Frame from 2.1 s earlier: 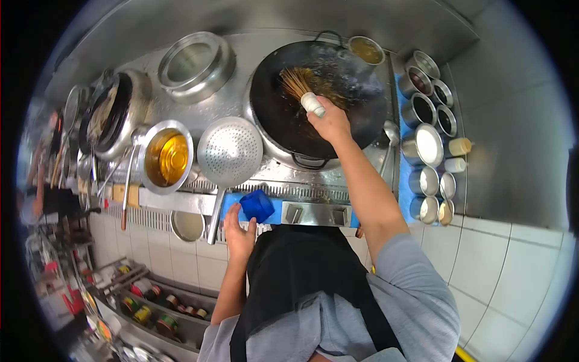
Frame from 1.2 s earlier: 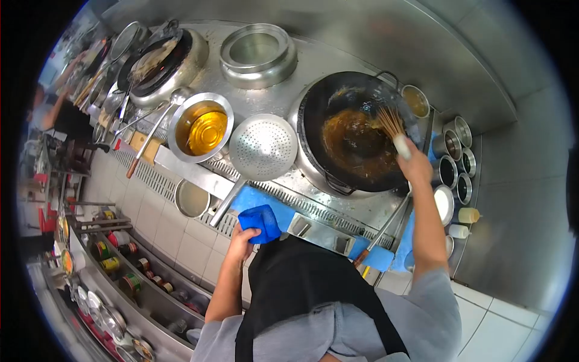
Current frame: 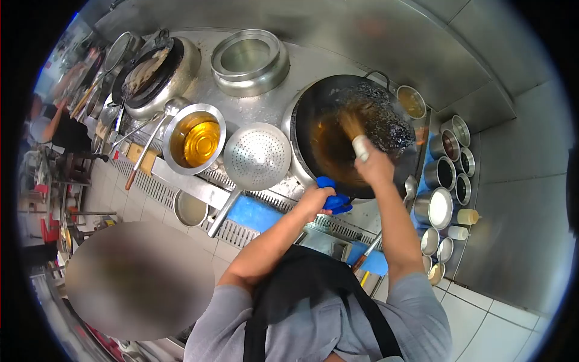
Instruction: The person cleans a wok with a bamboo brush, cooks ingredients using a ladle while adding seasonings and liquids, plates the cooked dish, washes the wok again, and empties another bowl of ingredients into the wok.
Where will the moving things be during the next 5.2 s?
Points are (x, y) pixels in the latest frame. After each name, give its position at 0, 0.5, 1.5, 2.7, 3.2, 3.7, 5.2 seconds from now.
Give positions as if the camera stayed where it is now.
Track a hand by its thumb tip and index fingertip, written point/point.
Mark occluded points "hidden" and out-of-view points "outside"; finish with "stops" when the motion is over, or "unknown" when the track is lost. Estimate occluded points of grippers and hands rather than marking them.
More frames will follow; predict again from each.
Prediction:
bamboo wok brush: (356, 137) (331, 133) (337, 158) (375, 147) (381, 166) (364, 168) (360, 232)
folded dark blue cloth: (333, 196) (329, 196) (254, 240) (302, 217) (339, 201) (331, 198) (337, 201)
left hand: (335, 190)/(334, 188) (330, 187)/(332, 190) (262, 225)/(266, 214) (287, 200)/(303, 207) (339, 194)/(338, 194) (332, 193)/(334, 193) (334, 190)/(335, 190)
right hand: (365, 162)/(372, 140) (340, 164)/(346, 142) (356, 189)/(354, 168) (379, 176)/(385, 154) (387, 190)/(391, 166) (372, 191)/(375, 167) (353, 254)/(370, 246)

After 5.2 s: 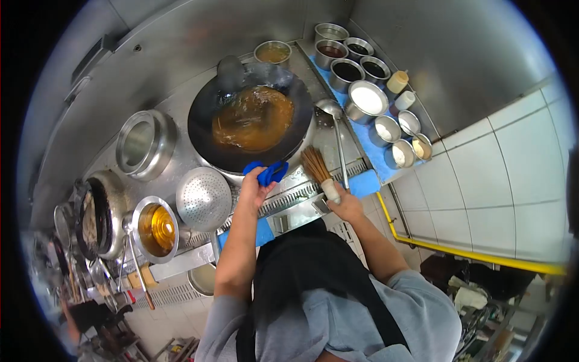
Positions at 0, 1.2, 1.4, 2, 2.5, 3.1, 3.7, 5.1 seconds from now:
bamboo wok brush: (321, 175) (330, 175) (330, 175) (330, 175) (330, 175) (326, 142) (231, 97) (323, 154)
folded dark blue cloth: (267, 172) (261, 157) (268, 161) (256, 177) (261, 172) (243, 237) stops
black two-handled wok: (251, 118) (270, 86) (287, 87) (250, 122) (248, 116) stops
long steel ladle with wooden grip: (339, 145) (347, 132) (346, 130) (360, 142) (347, 155) (347, 155) (347, 155) hidden
left hand: (262, 167)/(264, 166) (281, 150)/(258, 142) (287, 158)/(266, 140) (256, 172)/(257, 175) (250, 168)/(253, 170) (242, 240)/(219, 233) (278, 173)/(270, 164) outside
right hand: (329, 196)/(337, 177) (375, 188)/(372, 175) (370, 190)/(370, 180) (378, 204)/(378, 198) (345, 196)/(352, 175) (334, 193)/(338, 160) (267, 107)/(253, 87) (324, 212)/(326, 210)

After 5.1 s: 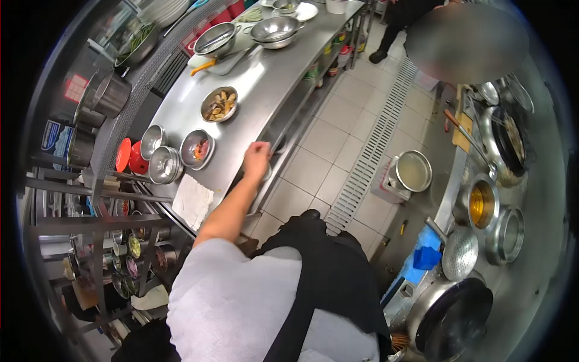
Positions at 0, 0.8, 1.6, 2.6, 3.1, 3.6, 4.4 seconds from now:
long steel ladle with wooden grip: hidden (467, 309) (492, 258) (430, 353) (428, 355) (442, 350) (434, 339)
small steel ingredient bowl: (197, 149) (193, 147) (191, 126) (469, 326) (468, 324) (480, 309) (342, 111)
chopped red meat pieces: (201, 149) (192, 150) (191, 130) (405, 288) (452, 317) stops
left hand: (269, 144)/(268, 145) (188, 144)/(184, 147) (195, 134)/(191, 136) (471, 313)/(473, 312) (469, 314)/(471, 314) (476, 300)/(476, 298) (334, 121)/(335, 121)
right hand: (378, 321)/(377, 322) (438, 307)/(437, 306) (474, 267)/(474, 259) (395, 351)/(402, 354) (394, 353)/(401, 355) (412, 351)/(420, 351) (409, 343)/(418, 346)

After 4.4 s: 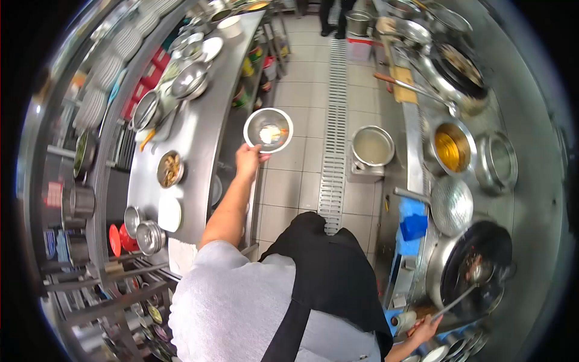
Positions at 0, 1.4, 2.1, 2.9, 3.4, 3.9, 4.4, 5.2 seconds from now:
small steel ingredient bowl: (269, 130) (183, 120) stops
chopped red meat pieces: (473, 267) hidden hidden hidden hidden (476, 302) hidden hidden
small metal spoon: hidden (155, 303) (157, 297) (157, 298) (242, 281) (473, 319) (448, 296) (149, 307)
handful of pale yellow-green vegetable pieces: hidden (151, 320) (155, 314) (149, 324) (198, 284) (464, 275) hidden hidden
spoonful of golden fried garlic: hidden (154, 295) (154, 295) (146, 307) (219, 296) (479, 313) (472, 300) hidden
left hand: (260, 146)/(262, 144) (161, 320)/(159, 319) (155, 313)/(152, 309) (151, 321)/(149, 319) (199, 282)/(196, 275) (470, 290)/(472, 284) (414, 299)/(414, 291) (158, 317)/(158, 316)
right hand: (429, 315)/(442, 313) (186, 309)/(174, 298) (153, 302)/(154, 301) (152, 302)/(153, 302) (263, 314)/(253, 302) (460, 324)/(465, 318) (437, 315)/(444, 303) (215, 310)/(209, 299)

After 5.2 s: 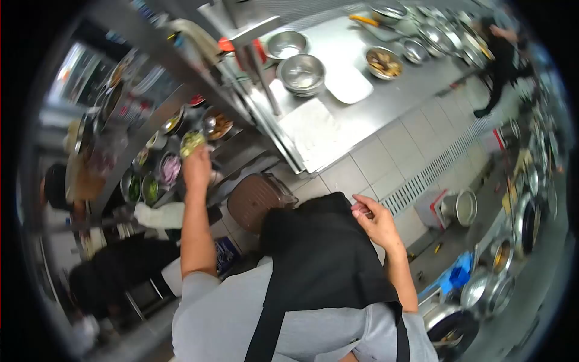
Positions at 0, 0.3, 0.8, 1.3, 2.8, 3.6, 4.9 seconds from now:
long steel ladle with wooden grip: (441, 342) (441, 342) (434, 343) (426, 355) (423, 333) (423, 338) (425, 343)
handful of pale yellow-green vegetable pieces: hidden hidden (450, 338) (453, 345) (452, 330) (457, 333) (457, 327)
translucent white squeeze bottle: outside outside outside outside outside (474, 323) (487, 320)
left hand: (208, 149)/(206, 148) (224, 123)/(215, 112) (439, 260)/(447, 252) (413, 284)/(412, 279) (411, 301)/(410, 297) (475, 315)/(481, 319) (491, 313)/(493, 318)
right hand: (357, 214)/(356, 197) (433, 245)/(440, 235) (422, 343)/(424, 347) (423, 352)/(421, 357) outside (422, 345)/(422, 351) (436, 342)/(433, 349)

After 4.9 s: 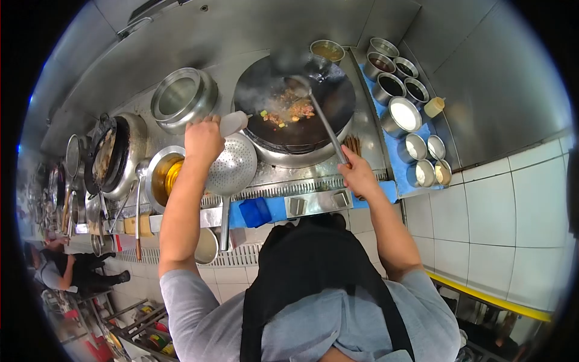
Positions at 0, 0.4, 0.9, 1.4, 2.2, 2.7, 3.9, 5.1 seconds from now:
long steel ladle with wooden grip: (327, 127) (304, 137) (316, 143) (329, 152) (319, 134) (352, 126) (325, 109) (330, 112)
chopped red meat pieces: (298, 110) (299, 109) (308, 101) (308, 103) (304, 104) (285, 106) (288, 108) (291, 112)
handful of pale yellow-green vegetable pieces: (271, 119) (275, 119) hidden hidden (275, 119) (295, 116) hidden hidden
translucent white squeeze bottle: (230, 124) (258, 112) (435, 115) (434, 124) (428, 128) stops
left hand: (219, 138)/(216, 121) (263, 126)/(252, 116) (438, 128)/(433, 112) (435, 136)/(428, 119) (332, 225)/(320, 215) (329, 226)/(324, 215) (313, 182)/(305, 174) (283, 236)/(276, 226)
right hand: (340, 167)/(342, 147) (355, 173)/(348, 153) (381, 173)/(374, 163) (402, 175)/(394, 163) (362, 168)/(353, 149) (356, 169)/(358, 149) (350, 144)/(346, 125) (349, 152)/(347, 132)

